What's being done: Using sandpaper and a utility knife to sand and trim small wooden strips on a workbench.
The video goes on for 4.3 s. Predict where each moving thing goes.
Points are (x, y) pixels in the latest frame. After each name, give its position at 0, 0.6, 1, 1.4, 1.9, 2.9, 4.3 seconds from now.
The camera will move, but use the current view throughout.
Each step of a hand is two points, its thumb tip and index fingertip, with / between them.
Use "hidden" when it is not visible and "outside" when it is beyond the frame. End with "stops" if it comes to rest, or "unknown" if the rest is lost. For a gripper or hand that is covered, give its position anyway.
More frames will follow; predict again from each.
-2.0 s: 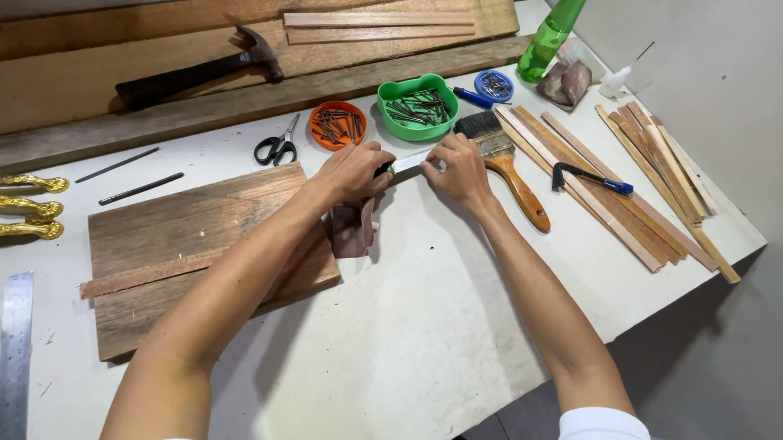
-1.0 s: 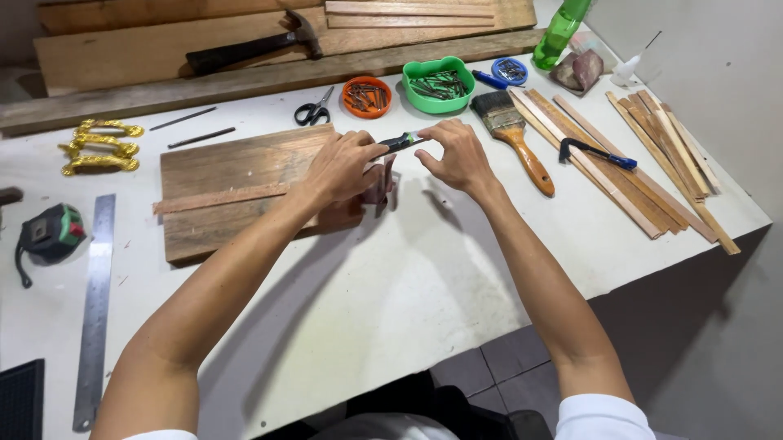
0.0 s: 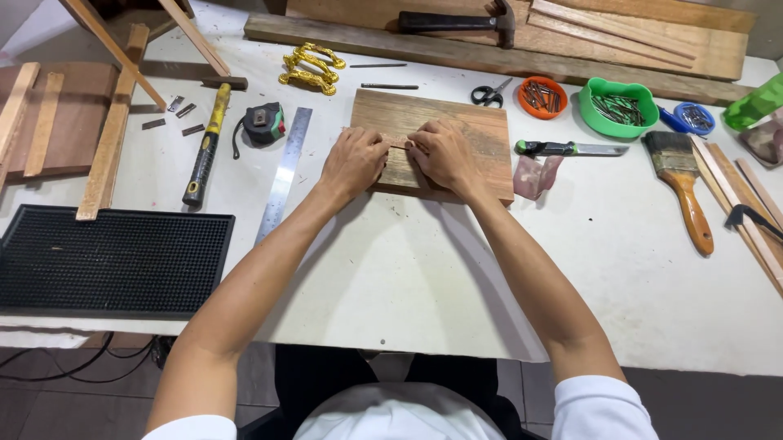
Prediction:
reddish-brown piece of sandpaper: (536, 176) (536, 176) (536, 176) (536, 176) (538, 169) (544, 154) (322, 134)
left hand: (386, 156)/(386, 149) (390, 163)/(383, 141) (388, 158)/(379, 144) (399, 162)/(389, 140) (474, 166)/(471, 144) (519, 167)/(526, 160) (329, 127)/(319, 122)
right hand: (411, 147)/(411, 139) (410, 149)/(404, 140) (411, 153)/(405, 147) (415, 149)/(411, 140) (498, 146)/(499, 133) (559, 143)/(552, 139) (350, 137)/(343, 130)

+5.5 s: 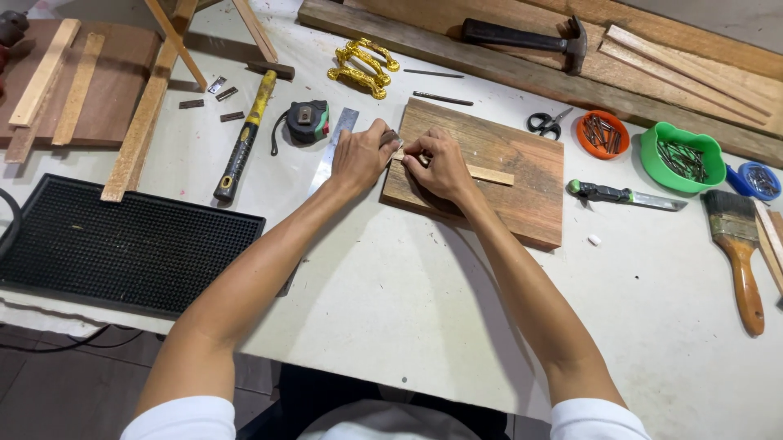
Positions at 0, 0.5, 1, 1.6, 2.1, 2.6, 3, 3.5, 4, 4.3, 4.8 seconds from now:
reddish-brown piece of sandpaper: (390, 139) (391, 134) (393, 136) (393, 134) (373, 117) (389, 125) (385, 142) (396, 130) (405, 130) (392, 133) (422, 135)
left hand: (398, 141)/(386, 139) (399, 135)/(389, 134) (398, 136)/(388, 136) (397, 136)/(386, 134) (383, 115)/(370, 115) (396, 123)/(385, 126) (392, 145)/(379, 143) (401, 132)/(388, 129) (407, 136)/(401, 124) (400, 135)/(391, 132) (424, 143)/(422, 137)
right hand: (407, 158)/(410, 156) (404, 160)/(408, 156) (404, 159)/(409, 156) (404, 156)/(410, 152) (404, 155)/(409, 146) (403, 156)/(408, 151) (402, 154)/(407, 145) (410, 152)/(410, 146) (417, 154)/(421, 138) (422, 158)/(418, 154) (427, 158)/(436, 149)

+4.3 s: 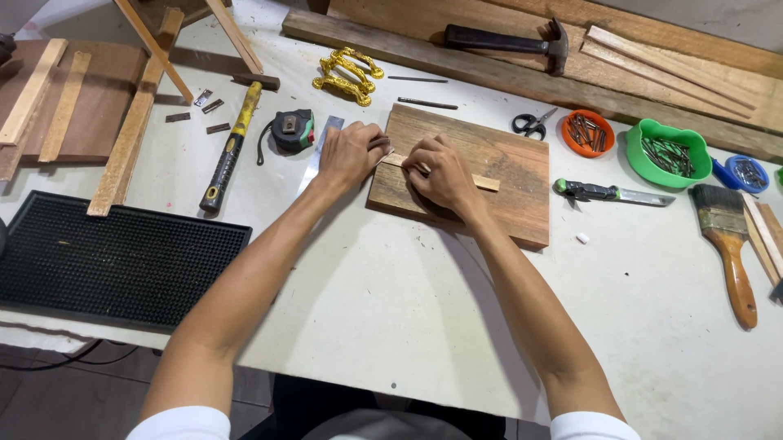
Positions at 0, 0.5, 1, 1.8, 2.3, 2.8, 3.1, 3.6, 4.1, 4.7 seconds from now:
thin wooden strip: (438, 172) (439, 174) (434, 178) (460, 190) (460, 196) (457, 197) stops
reddish-brown piece of sandpaper: (382, 147) (412, 147) (374, 161) (439, 192) (464, 165) (468, 145) (458, 183) (459, 163) (467, 140) (457, 191)
left hand: (389, 148)/(380, 145) (414, 154)/(412, 148) (381, 162)/(374, 156) (453, 187)/(449, 169) (472, 169)/(466, 152) (474, 152)/(466, 137) (463, 191)/(455, 179) (464, 172)/(454, 161) (471, 142)/(462, 133) (462, 197)/(453, 184)
right hand: (413, 170)/(408, 167) (417, 169)/(426, 160) (416, 171)/(414, 166) (457, 210)/(469, 161) (460, 218)/(478, 148) (459, 224)/(485, 142) (455, 220)/(467, 157) (457, 225)/(473, 151) (457, 225)/(482, 147) (455, 221)/(464, 152)

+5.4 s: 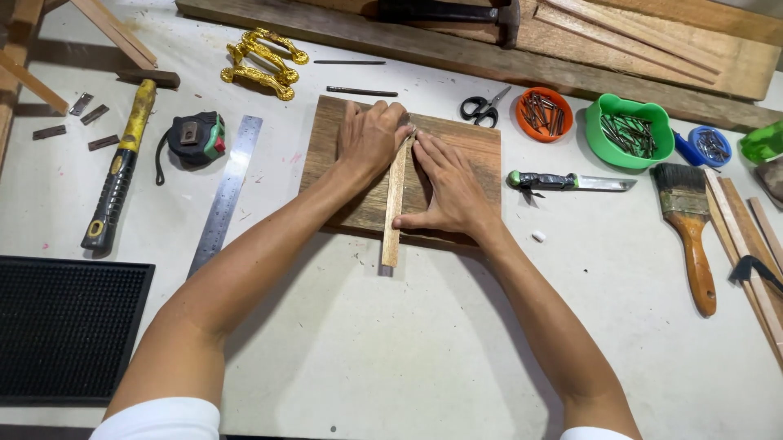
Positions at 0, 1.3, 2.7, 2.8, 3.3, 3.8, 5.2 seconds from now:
reddish-brown piece of sandpaper: (406, 126) (402, 132) (402, 135) (404, 127) (400, 168) (396, 178) (394, 194)
left hand: (410, 129)/(399, 119) (407, 139)/(393, 127) (402, 140)/(392, 134) (406, 130)/(396, 122) (404, 174)/(390, 166) (403, 181)/(388, 176) (399, 193)/(382, 192)

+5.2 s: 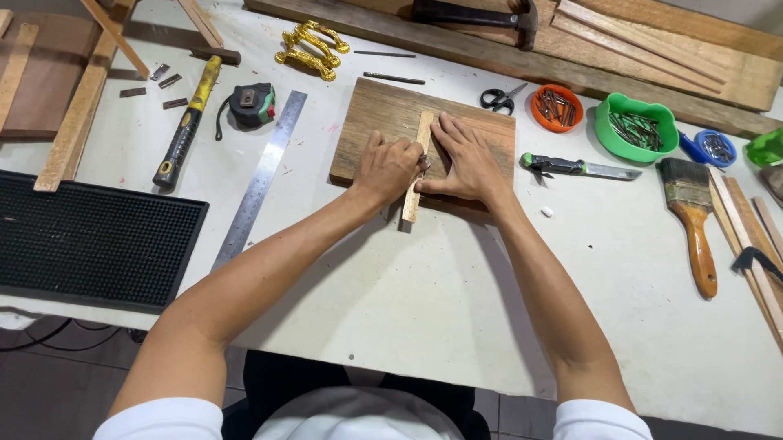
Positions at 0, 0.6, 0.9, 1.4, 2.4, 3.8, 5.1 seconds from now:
reddish-brown piece of sandpaper: (422, 164) (439, 106) (437, 120) (422, 157) (591, 212) hidden (572, 217)
left hand: (426, 163)/(411, 162) (442, 105)/(429, 104) (437, 123)/(425, 123) (428, 164)/(417, 162) (582, 206)/(589, 177) (505, 184)/(504, 175) (400, 172)/(403, 162)
right hand: (419, 196)/(435, 124) (423, 192)/(451, 115) (424, 193)/(450, 118) (424, 186)/(435, 125) (576, 247)/(620, 190) (532, 194)/(544, 166) (426, 167)/(423, 150)

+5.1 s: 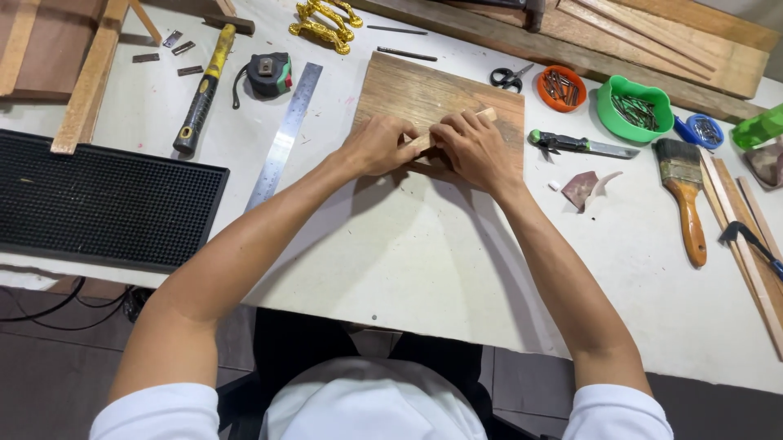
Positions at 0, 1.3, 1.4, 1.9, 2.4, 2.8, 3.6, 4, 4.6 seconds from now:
thin wooden strip: (436, 134) (400, 124) (396, 120) (399, 123) (400, 128) (404, 122) (415, 120) stops
left hand: (416, 149)/(418, 140) (341, 108)/(344, 97) (340, 105)/(343, 102) (341, 112)/(347, 111) (345, 114)/(350, 116) (353, 121)/(352, 103) (534, 173)/(538, 155) (608, 198)/(597, 177) (586, 183)/(580, 173)
right hand: (438, 146)/(435, 130) (391, 123)/(387, 112) (388, 125)/(385, 113) (391, 125)/(393, 120) (389, 131)/(392, 128) (396, 136)/(396, 121) (582, 178)/(588, 157) (630, 183)/(635, 162) (600, 182)/(607, 143)

